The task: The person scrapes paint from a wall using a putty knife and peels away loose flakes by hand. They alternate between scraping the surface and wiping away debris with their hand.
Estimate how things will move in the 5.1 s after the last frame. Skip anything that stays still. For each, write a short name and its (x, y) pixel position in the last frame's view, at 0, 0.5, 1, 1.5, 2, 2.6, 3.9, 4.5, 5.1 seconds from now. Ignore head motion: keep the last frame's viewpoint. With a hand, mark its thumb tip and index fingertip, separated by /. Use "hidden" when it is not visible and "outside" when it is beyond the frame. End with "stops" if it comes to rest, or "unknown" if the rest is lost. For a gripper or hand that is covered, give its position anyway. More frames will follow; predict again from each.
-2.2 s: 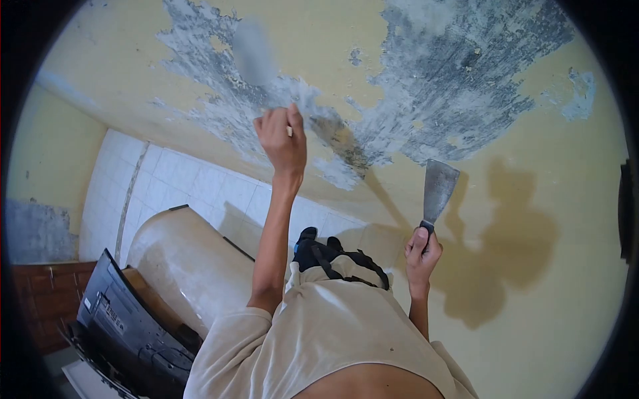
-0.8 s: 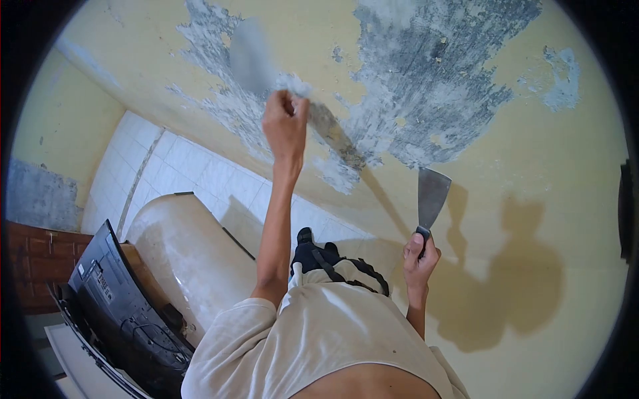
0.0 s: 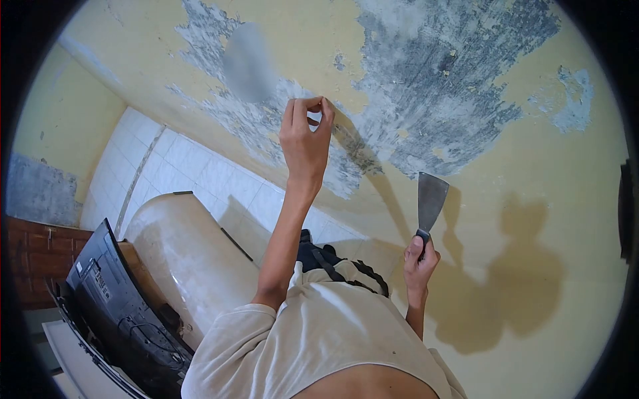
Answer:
metal putty knife with black handle: (428, 212) (432, 210) (420, 207) (426, 212) (378, 180) (358, 166) (356, 166) (359, 162) (370, 149)
left hand: (324, 102)/(322, 99) (303, 104)/(295, 104) (321, 99)/(313, 101) (288, 82)/(266, 73) (341, 142)/(363, 143) (360, 130)/(367, 153) (361, 124)/(376, 149) (364, 116)/(373, 150) (370, 93)/(386, 135)
right hand: (416, 238)/(412, 242) (418, 237)/(413, 244) (408, 233)/(405, 238) (413, 238)/(409, 243) (364, 202)/(361, 204) (332, 191)/(351, 178) (333, 188)/(345, 177) (334, 185)/(341, 175) (344, 172)/(351, 162)

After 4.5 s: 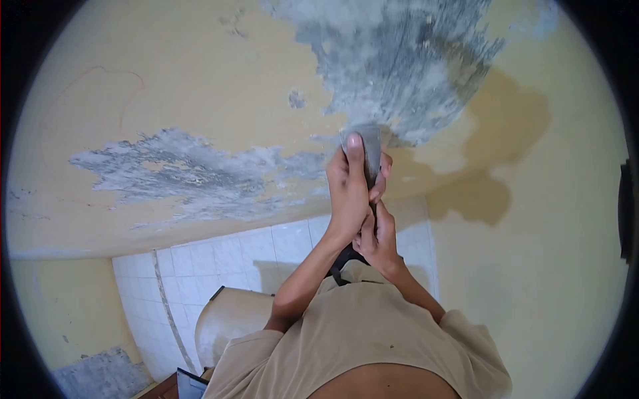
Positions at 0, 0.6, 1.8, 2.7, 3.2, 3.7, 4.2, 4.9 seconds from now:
metal putty knife with black handle: (370, 176) (376, 160) (379, 175) (384, 171) (391, 165) (395, 158) (397, 159) (388, 166)
left hand: (350, 135)/(379, 158) (349, 112)/(387, 139) (351, 133)/(388, 150) (359, 131)/(399, 147) (352, 121)/(400, 142) (355, 117)/(407, 137) (353, 116)/(406, 137) (350, 116)/(396, 131)
right hand: (362, 211)/(357, 194) (364, 194)/(359, 177) (376, 204)/(370, 188) (385, 210)/(381, 229) (394, 203)/(390, 220) (399, 197)/(396, 212) (402, 199)/(401, 210) (394, 204)/(394, 201)

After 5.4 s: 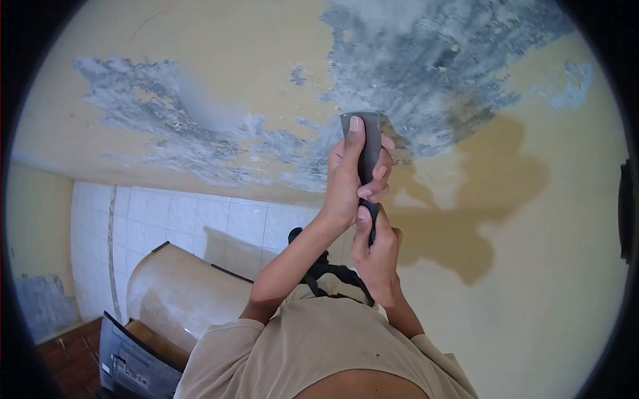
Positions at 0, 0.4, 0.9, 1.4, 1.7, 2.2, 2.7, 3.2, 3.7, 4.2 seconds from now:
left hand: (351, 118)/(386, 144) (342, 116)/(382, 148) (344, 114)/(384, 153) (347, 109)/(391, 150) (354, 117)/(392, 155) (346, 120)/(384, 158) (347, 122)/(382, 157) (349, 111)/(388, 152) (349, 113)/(388, 151) (352, 117)/(391, 156)

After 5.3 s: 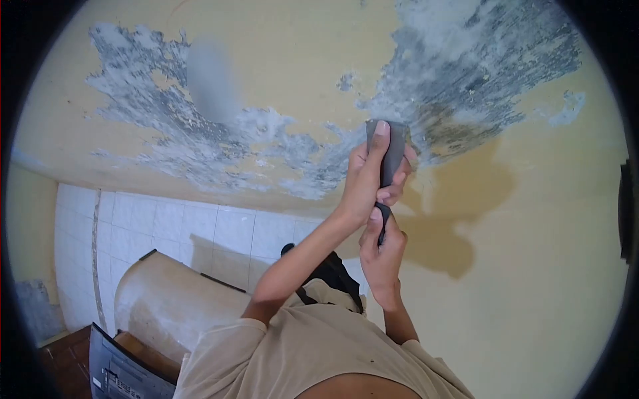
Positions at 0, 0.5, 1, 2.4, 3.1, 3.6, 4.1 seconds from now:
metal putty knife with black handle: (386, 180) (394, 176) (425, 222) (421, 206) (417, 206) (423, 189) (288, 175)
left hand: (379, 123)/(406, 154) (377, 122)/(410, 157) (363, 127)/(351, 115) (327, 149)/(295, 142) (333, 137)/(330, 137) (366, 164)/(365, 147) (240, 151)/(270, 147)
right hand: (370, 214)/(367, 210) (378, 208)/(373, 205) (414, 244)/(400, 258) (424, 227)/(424, 228) (424, 228)/(425, 228) (422, 216)/(420, 218) (278, 206)/(279, 210)

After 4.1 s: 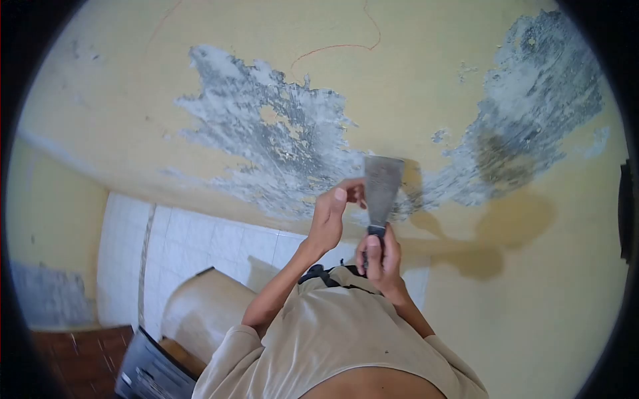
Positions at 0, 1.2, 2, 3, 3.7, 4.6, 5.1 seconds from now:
metal putty knife with black handle: (379, 209) (338, 194) (336, 197) (337, 201) (344, 201) (338, 201) (339, 197)
left hand: (342, 188)/(363, 185) (350, 142)/(370, 174) (350, 143)/(371, 176) (350, 160)/(365, 187) (352, 162)/(369, 189) (345, 159)/(364, 188) (349, 156)/(368, 187)
right hand: (372, 237)/(369, 240) (314, 223)/(306, 219) (323, 218)/(308, 216) (325, 224)/(315, 221) (331, 221)/(323, 221) (322, 230)/(312, 230) (325, 224)/(315, 222)

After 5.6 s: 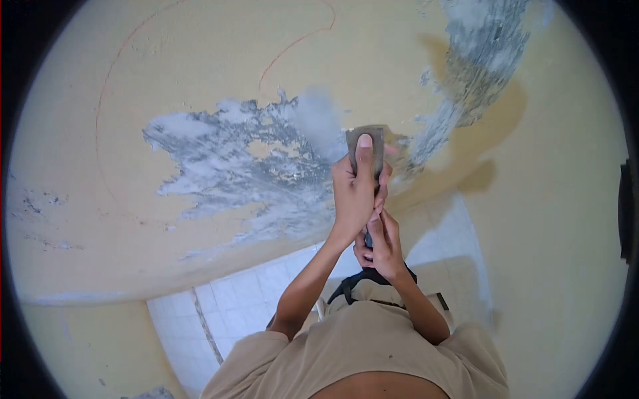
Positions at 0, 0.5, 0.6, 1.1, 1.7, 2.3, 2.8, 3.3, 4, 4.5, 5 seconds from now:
metal putty knife with black handle: (372, 185) (352, 189) (346, 192) (359, 183) (355, 182) (359, 184) (353, 171) (462, 229) (347, 185) stops
left hand: (364, 129)/(392, 150) (345, 162)/(360, 152) (324, 160)/(350, 152) (340, 145)/(367, 152) (336, 142)/(364, 150) (339, 146)/(367, 156) (307, 187)/(326, 157) (386, 165)/(365, 128) (333, 142)/(351, 143) (325, 142)/(348, 142) (332, 135)/(351, 139)
right hand: (371, 212)/(357, 218) (359, 225)/(361, 203) (359, 227)/(361, 211) (368, 221)/(369, 213) (367, 216)/(368, 207) (367, 220)/(371, 214) (375, 209)/(383, 200) (456, 250)/(451, 254) (354, 221)/(358, 185) (351, 220)/(350, 187) (348, 221)/(349, 185)

